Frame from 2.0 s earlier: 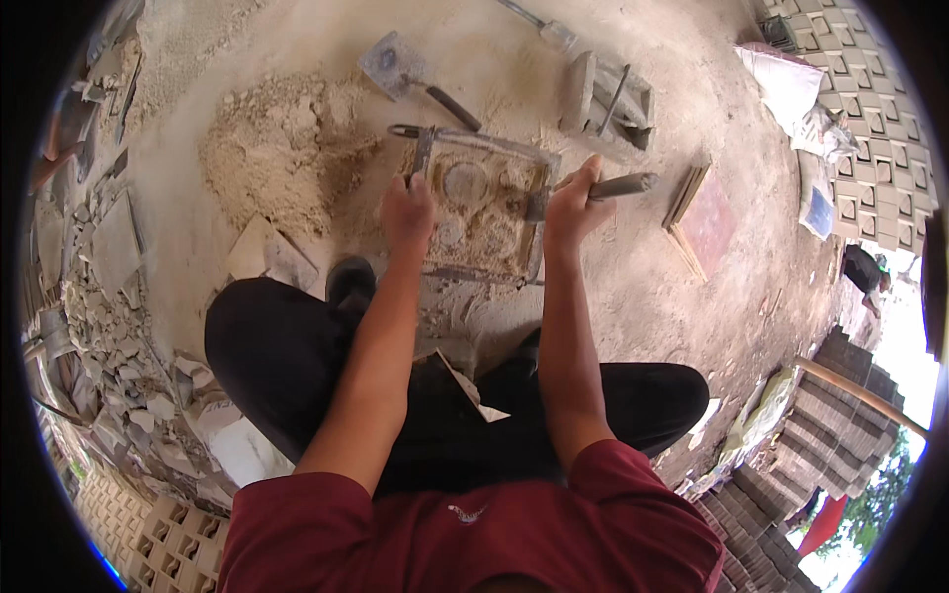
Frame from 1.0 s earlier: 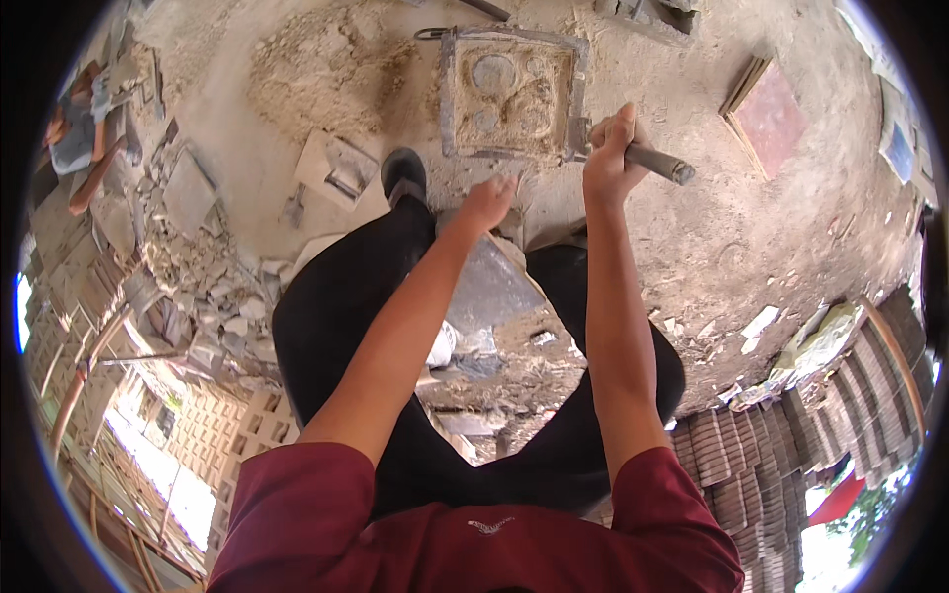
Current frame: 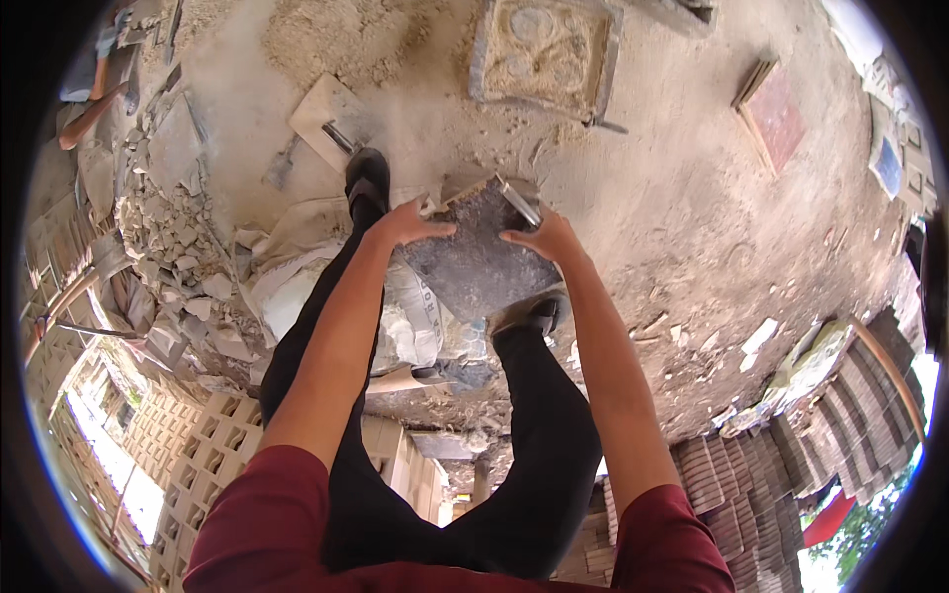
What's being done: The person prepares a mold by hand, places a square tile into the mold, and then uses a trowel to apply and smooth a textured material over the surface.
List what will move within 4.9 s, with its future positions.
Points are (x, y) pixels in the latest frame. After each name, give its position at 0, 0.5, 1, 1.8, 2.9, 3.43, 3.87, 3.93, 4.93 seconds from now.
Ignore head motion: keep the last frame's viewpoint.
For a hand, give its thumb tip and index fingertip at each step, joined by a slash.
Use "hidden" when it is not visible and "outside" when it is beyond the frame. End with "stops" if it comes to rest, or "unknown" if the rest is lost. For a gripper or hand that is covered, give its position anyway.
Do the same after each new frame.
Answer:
narrow metal scraper with tubular handle: (522, 206) (538, 212) (557, 226) (571, 258) (712, 98) (663, 29) (649, 32) (655, 42) (640, 44)
dark gray square tile: (480, 252) (492, 252) (511, 265) (526, 297) (537, 234) stops
left hand: (453, 229)/(424, 196) (475, 235)/(461, 201) (498, 252)/(471, 222) (513, 277)/(486, 231) (473, 81)/(450, 77) (488, 19)/(465, 24) (483, 19)/(473, 30) (486, 20)/(478, 33) (486, 24)/(480, 35)
right hand: (504, 239)/(535, 204) (517, 238)/(542, 218) (539, 249)/(555, 227) (551, 278)/(568, 254) (730, 43)/(718, 93) outside/(652, 29) outside/(633, 28) outside/(633, 31) (644, 3)/(628, 35)

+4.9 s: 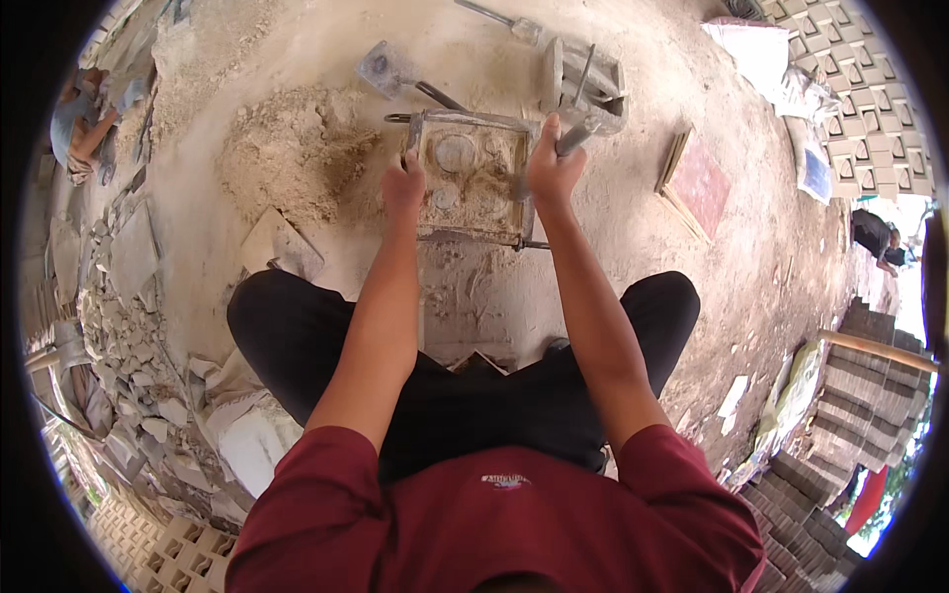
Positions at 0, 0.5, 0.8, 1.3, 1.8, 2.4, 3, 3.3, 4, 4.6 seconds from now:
narrow metal scraper with tubular handle: (552, 157) (549, 197) (557, 189) (546, 188) (541, 193) (520, 179) (456, 168) (432, 169) (527, 184) (503, 179)
left hand: (411, 157)/(408, 169) (405, 174)/(404, 181) (408, 175)/(406, 189) (409, 170)/(402, 180) (410, 171)/(405, 179) (400, 171)/(413, 183) (374, 180)/(412, 182) (357, 193)/(402, 188) (419, 177)/(409, 167) (455, 218)/(437, 189)
right hand: (551, 113)/(540, 150) (548, 158)/(535, 189) (552, 161)/(539, 195) (561, 126)/(544, 166) (554, 135)/(542, 176) (529, 133)/(522, 174) (439, 123)/(442, 167) (422, 129)/(424, 174) (511, 144)/(503, 182) (490, 150)/(490, 189)

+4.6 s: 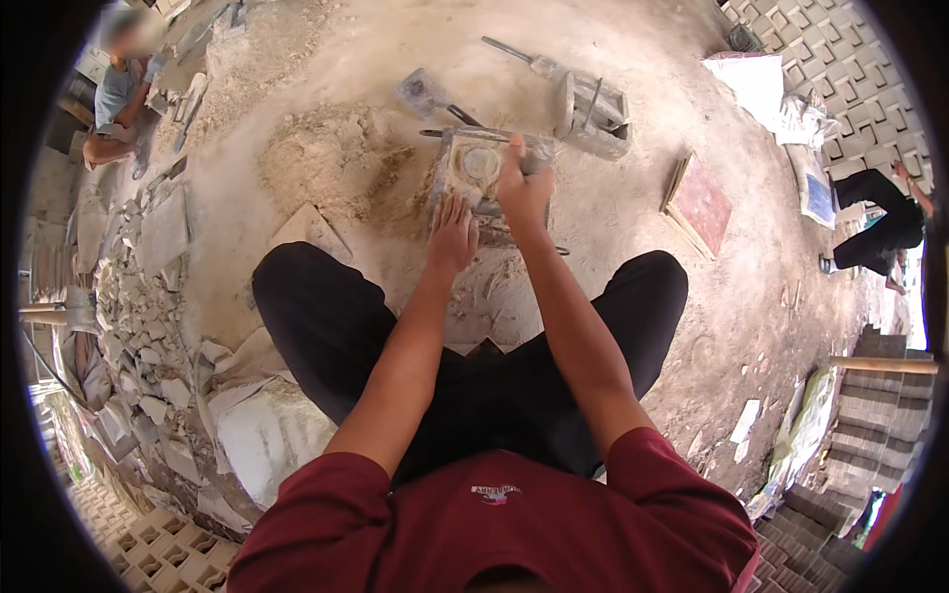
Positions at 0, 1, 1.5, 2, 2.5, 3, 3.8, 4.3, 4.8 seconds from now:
narrow metal scraper with tubular handle: (520, 172) (540, 147) (533, 146) (527, 119) (526, 131) (512, 157) (558, 159) (553, 142) (544, 145)
left hand: (476, 223)/(461, 196) (454, 205)/(427, 183) unknown
right hand: (510, 147)/(510, 181) (538, 107)/(537, 127) (528, 109)/(530, 123) (516, 90)/(523, 108) (522, 104)/(522, 122) (516, 121)/(513, 141) (569, 106)/(560, 142) (564, 97)/(555, 119) (550, 97)/(548, 118)

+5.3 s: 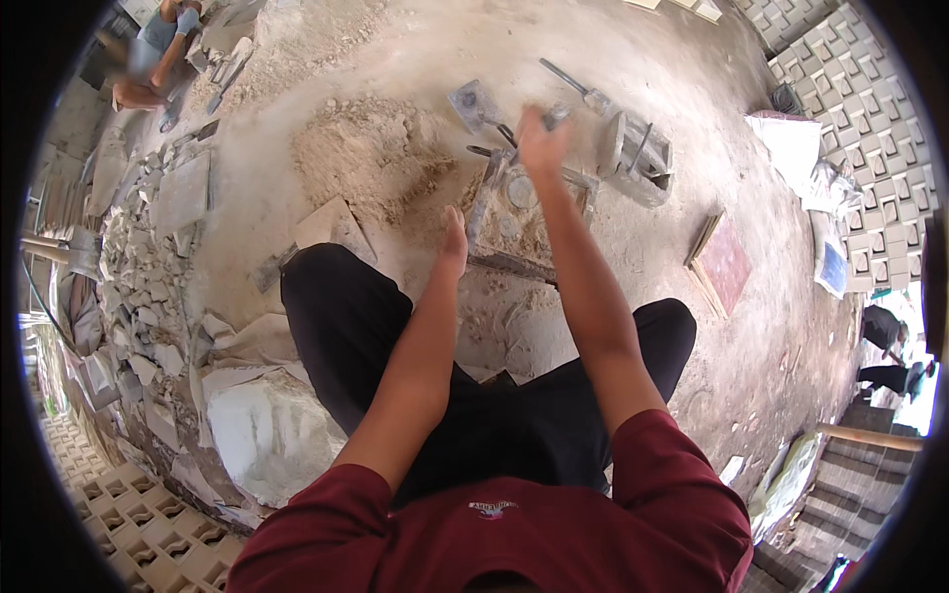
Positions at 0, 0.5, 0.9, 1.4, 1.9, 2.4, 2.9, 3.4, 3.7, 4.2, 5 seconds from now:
narrow metal scraper with tubular handle: (534, 139) (513, 148) (529, 170) (524, 186) (492, 210) (504, 220) (479, 188) (505, 151) (491, 173) (496, 165) (517, 140)
left hand: (436, 212)/(446, 220) (429, 212)/(443, 221) (418, 214)/(438, 220) (422, 208)/(442, 211) (421, 207)/(453, 208) (428, 202)/(449, 202) (512, 177)/(503, 187) (523, 136)/(510, 162) (508, 149)/(504, 176) (511, 148)/(508, 176) (538, 99)/(526, 135)
right hand: (518, 100)/(511, 116) (516, 110)/(517, 130) (521, 135)/(526, 160) (507, 146)/(508, 167) (495, 172)/(493, 190) (490, 187)/(494, 206) (531, 151)/(538, 131) (594, 188)/(594, 191) (600, 196)/(601, 200) (584, 198)/(588, 198) (511, 178)/(522, 154)

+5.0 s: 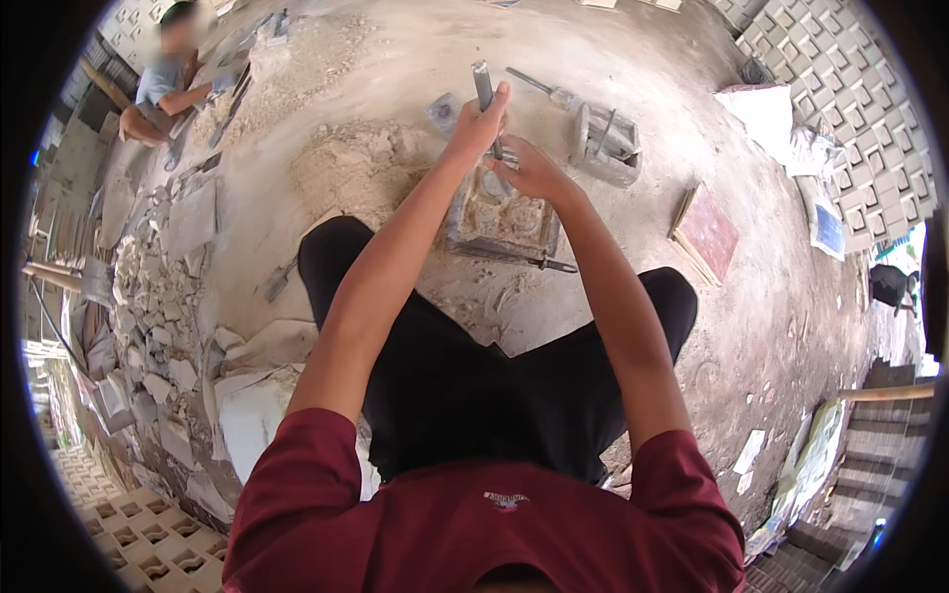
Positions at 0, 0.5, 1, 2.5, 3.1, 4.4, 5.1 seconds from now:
narrow metal scraper with tubular handle: (491, 122) (535, 131) (580, 216) hidden hidden hidden (582, 218)
wide square-bladed trowel with dark handle: (449, 119) (449, 119) (449, 119) (426, 125) (443, 120) (533, 190) (575, 173)
left hand: (504, 84)/(499, 117) (452, 125)/(435, 136) (466, 171)/(453, 175) (453, 178)/(455, 190) (449, 177)/(452, 185) (490, 183)/(482, 170) (524, 210)/(526, 186)
right hand: (493, 158)/(502, 139) (535, 148)/(548, 156) (580, 216)/(590, 224) (437, 143)/(453, 147) (449, 134)/(464, 142) (550, 204)/(565, 211) (577, 187)/(596, 195)

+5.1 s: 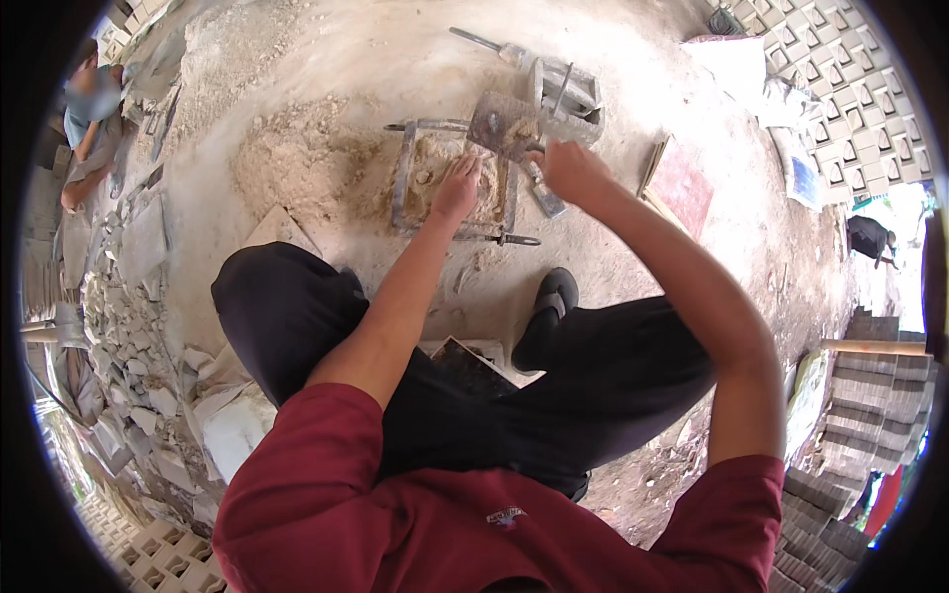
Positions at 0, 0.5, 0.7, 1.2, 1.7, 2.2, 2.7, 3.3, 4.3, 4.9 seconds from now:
wide square-bladed trowel with dark handle: (528, 144) (530, 138) (538, 133) (564, 120) (565, 117) (546, 123) (566, 139) (553, 136) (495, 126) (356, 191)
left hand: (478, 182)/(477, 155) (468, 170)/(467, 168) (464, 163)/(461, 154) (494, 152)/(471, 125) (512, 206)/(510, 169) (433, 180)/(428, 162) (423, 191)/(422, 193) (472, 225)/(468, 200) (425, 189)/(415, 161) (319, 201)/(319, 201)
right hand: (532, 156)/(555, 163) (536, 147)/(560, 163) (551, 143)/(570, 158) (573, 128)/(601, 152) (571, 122)/(597, 137) (552, 125)/(584, 144) (566, 143)/(596, 158) (557, 139)/(589, 155) (503, 141)/(521, 157) (346, 196)/(362, 204)

